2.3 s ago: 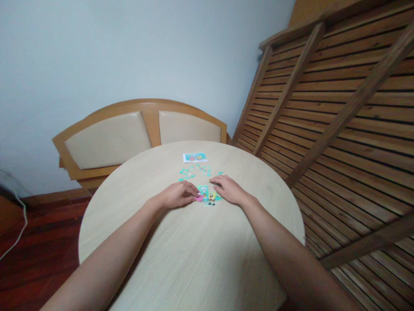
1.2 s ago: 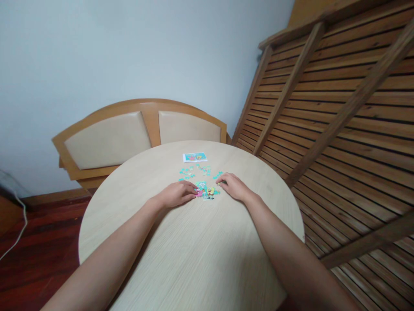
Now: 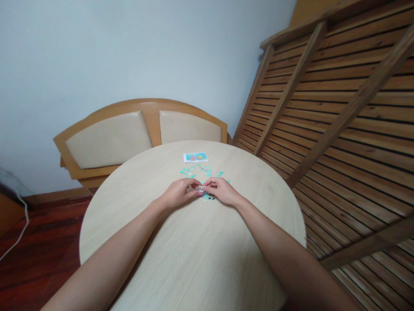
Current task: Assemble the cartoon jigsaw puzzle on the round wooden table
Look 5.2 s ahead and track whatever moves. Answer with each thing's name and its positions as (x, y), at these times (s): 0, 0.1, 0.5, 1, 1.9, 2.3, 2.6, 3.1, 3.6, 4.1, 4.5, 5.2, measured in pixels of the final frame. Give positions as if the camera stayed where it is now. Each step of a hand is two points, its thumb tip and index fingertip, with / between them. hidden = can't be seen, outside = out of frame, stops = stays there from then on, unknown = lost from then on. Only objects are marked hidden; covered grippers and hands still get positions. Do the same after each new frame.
pink and green jigsaw piece: (201, 189) (201, 189) (200, 198) (200, 199) (200, 201) (199, 202) (197, 202) (197, 201) (196, 201) hidden hidden hidden
left hand: (202, 193)/(201, 188) (202, 194)/(201, 189) (200, 200)/(201, 195) (200, 201)/(201, 198) (197, 203)/(198, 197) (196, 201)/(198, 195) (194, 201)/(198, 193) (194, 201)/(198, 193) (194, 201)/(198, 194) (196, 196)/(198, 194) (196, 181)/(199, 177) (202, 176)/(205, 173)
right hand: (201, 188)/(202, 189) (203, 188)/(203, 189) (206, 201)/(202, 194) (205, 201)/(201, 194) (205, 202)/(201, 195) (200, 203)/(197, 197) (198, 203)/(196, 197) (197, 202)/(197, 198) (197, 202)/(197, 199) (198, 202)/(197, 199) (200, 202)/(197, 200) (201, 202)/(197, 199)

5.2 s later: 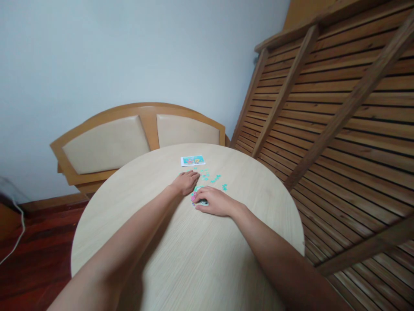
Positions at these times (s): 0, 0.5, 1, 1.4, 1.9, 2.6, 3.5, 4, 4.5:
yellow-green jigsaw piece: hidden hidden (189, 191) (190, 195) (187, 200) (186, 201) (192, 197) (196, 197) (197, 197)
left hand: (198, 180)/(201, 177) (189, 192)/(194, 189) (184, 194)/(191, 192) (187, 198)/(193, 196) (187, 201)/(188, 199) (184, 201)/(186, 201) (193, 198)/(191, 199) (198, 201)/(196, 198) (197, 201)/(195, 198)
right hand: (197, 208)/(193, 205) (199, 209)/(195, 205) (199, 209)/(195, 204) (199, 209)/(194, 204) (205, 206)/(197, 201) (208, 204)/(198, 200) (199, 203)/(195, 195) (198, 201)/(198, 196) (197, 202)/(198, 198)

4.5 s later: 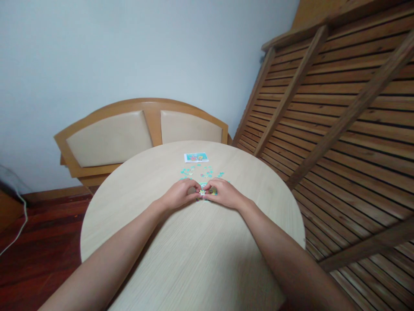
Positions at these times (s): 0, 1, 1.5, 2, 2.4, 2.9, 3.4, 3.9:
yellow-green jigsaw piece: (202, 192) (202, 193) (202, 194) (202, 196) (202, 196) (201, 200) stops
left hand: (203, 195)/(201, 192) (202, 196)/(200, 194) (201, 196)/(200, 194) (202, 198)/(200, 195) (202, 198)/(200, 195) (199, 196)/(199, 195) (199, 202)/(203, 197) (198, 204)/(202, 197)
right hand: (203, 196)/(203, 193) (209, 193)/(200, 191) (210, 193)/(200, 192) (206, 194)/(200, 194) (206, 195)/(204, 195) stops

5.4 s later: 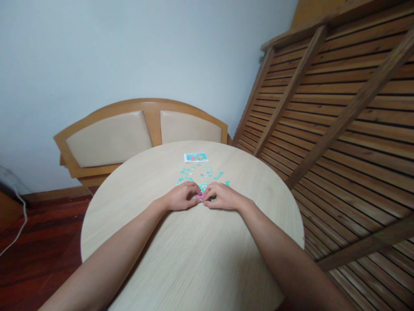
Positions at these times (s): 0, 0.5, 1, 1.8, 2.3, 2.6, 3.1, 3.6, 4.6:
turquoise and pink jigsaw piece: (202, 175) (200, 179) (199, 182) (195, 188) (195, 189) (196, 189) (198, 192) stops
left hand: (200, 200)/(202, 197) (201, 190)/(204, 179) (197, 189)/(201, 184) (189, 191)/(198, 189) (194, 191)/(198, 189) (194, 192)/(197, 188) (197, 194)/(199, 192) stops
right hand: (205, 204)/(202, 204) (207, 201)/(205, 203) (207, 200)/(207, 201) (206, 200)/(208, 200) (205, 200)/(207, 200) (206, 199)/(206, 200) (204, 200)/(201, 197) stops

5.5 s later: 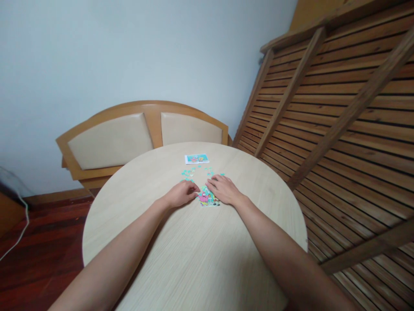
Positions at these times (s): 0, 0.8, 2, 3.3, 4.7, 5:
turquoise jigsaw piece: (210, 176) hidden (227, 193) (205, 191) (201, 191) (201, 192)
left hand: (197, 195)/(199, 195) (197, 194)/(200, 194) (197, 195)/(200, 195) (205, 191)/(205, 192) (199, 191)/(202, 193) (199, 192)/(201, 194)
right hand: (206, 185)/(206, 183) (210, 185)/(209, 185) (230, 196)/(227, 194) (207, 191)/(205, 192) (205, 201)/(201, 193) (205, 201)/(201, 193)

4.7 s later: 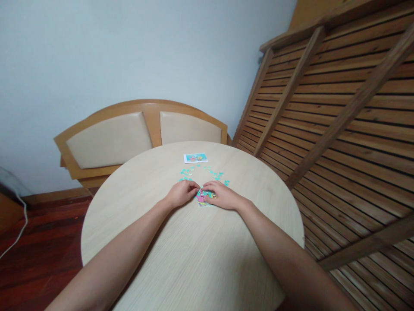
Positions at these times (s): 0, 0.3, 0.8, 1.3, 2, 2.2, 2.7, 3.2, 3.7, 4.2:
turquoise jigsaw piece: hidden hidden hidden hidden hidden (190, 180) (190, 180) (191, 184) (191, 187) (192, 189)
left hand: (197, 190)/(200, 192) (197, 190)/(200, 192) (197, 191)/(199, 192) (197, 191)/(200, 192) (196, 191)/(199, 193) (185, 181)/(187, 181) (183, 181)/(185, 179) (191, 188)/(192, 189) (188, 187)/(192, 186) (189, 189)/(191, 189)
right hand: (203, 200)/(199, 192) (203, 200)/(199, 192) (203, 200)/(199, 192) (203, 200)/(199, 192) (202, 200)/(199, 193) (203, 200)/(200, 192) (204, 198)/(201, 192) (205, 200)/(202, 191) (211, 205)/(208, 190) (211, 204)/(207, 190)

